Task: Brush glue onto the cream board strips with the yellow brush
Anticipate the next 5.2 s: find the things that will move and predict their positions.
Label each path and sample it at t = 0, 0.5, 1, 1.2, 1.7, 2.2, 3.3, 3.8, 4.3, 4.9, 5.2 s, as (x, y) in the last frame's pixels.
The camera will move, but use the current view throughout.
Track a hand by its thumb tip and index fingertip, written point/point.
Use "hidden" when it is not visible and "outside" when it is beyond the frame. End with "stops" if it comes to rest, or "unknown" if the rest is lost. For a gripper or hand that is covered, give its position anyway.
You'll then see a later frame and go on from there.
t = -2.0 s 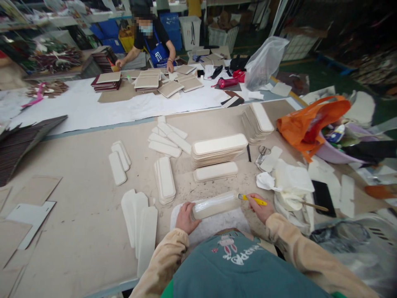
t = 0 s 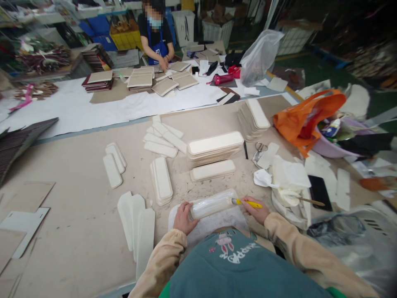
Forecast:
yellow glue brush: (247, 203) (253, 201) (258, 197) (261, 200) (259, 203) (269, 206) (247, 196) (244, 191) stops
cream rounded strip: (145, 242) (145, 242) (145, 242) (145, 242) (139, 244) (159, 235) (219, 207) (216, 203) stops
left hand: (197, 220)/(193, 204) (197, 221)/(193, 205) (189, 220)/(179, 206) (157, 234)/(150, 227) (149, 247)/(147, 237) (154, 242)/(157, 236) (197, 217)/(194, 219) (193, 212)/(192, 216) stops
right hand: (243, 202)/(241, 205) (248, 199)/(245, 201) (255, 197)/(254, 196) (256, 200)/(255, 198) (255, 205)/(253, 201) (263, 207)/(260, 202) (239, 202)/(245, 200) (236, 196)/(241, 194) stops

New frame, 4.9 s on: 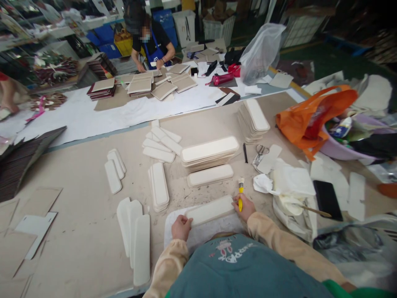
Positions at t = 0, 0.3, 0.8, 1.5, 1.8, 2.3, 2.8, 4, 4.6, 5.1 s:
yellow glue brush: (241, 197) (241, 197) (241, 196) (245, 203) (258, 195) (276, 188) (278, 189) hidden (247, 171) (232, 214)
beige rounded board strip: (210, 211) (210, 211) (210, 211) (217, 216) (222, 220) (233, 217) (235, 213) (210, 177) stops
cream rounded strip: (210, 211) (210, 210) (210, 210) (217, 218) (225, 225) (237, 223) (238, 217) (210, 177) stops
left hand: (190, 218)/(187, 222) (190, 218)/(187, 221) (190, 218)/(185, 217) (208, 225)/(203, 201) (219, 219)/(217, 219) (216, 235)/(217, 222) (218, 236)/(215, 222) (193, 178)/(188, 179) (186, 189)/(183, 186) (195, 230)/(186, 210)
right hand: (235, 203)/(236, 201) (234, 203)/(237, 200) (234, 203)/(237, 200) (235, 214)/(244, 209) (247, 206)/(256, 199) (260, 193)/(270, 191) (263, 193)/(273, 191) unknown

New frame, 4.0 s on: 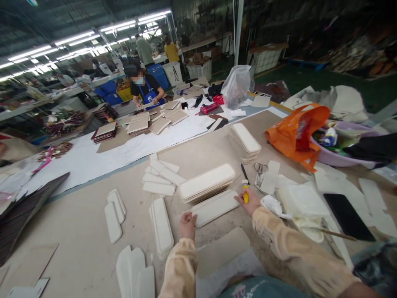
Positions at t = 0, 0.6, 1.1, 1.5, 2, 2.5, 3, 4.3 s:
yellow glue brush: hidden (250, 198) (245, 256) (245, 259) (210, 268) (238, 248) (247, 248) (258, 246)
left hand: (196, 213)/(192, 214) (190, 226)/(187, 223) (208, 281)/(194, 255) (208, 280)/(196, 254) stops

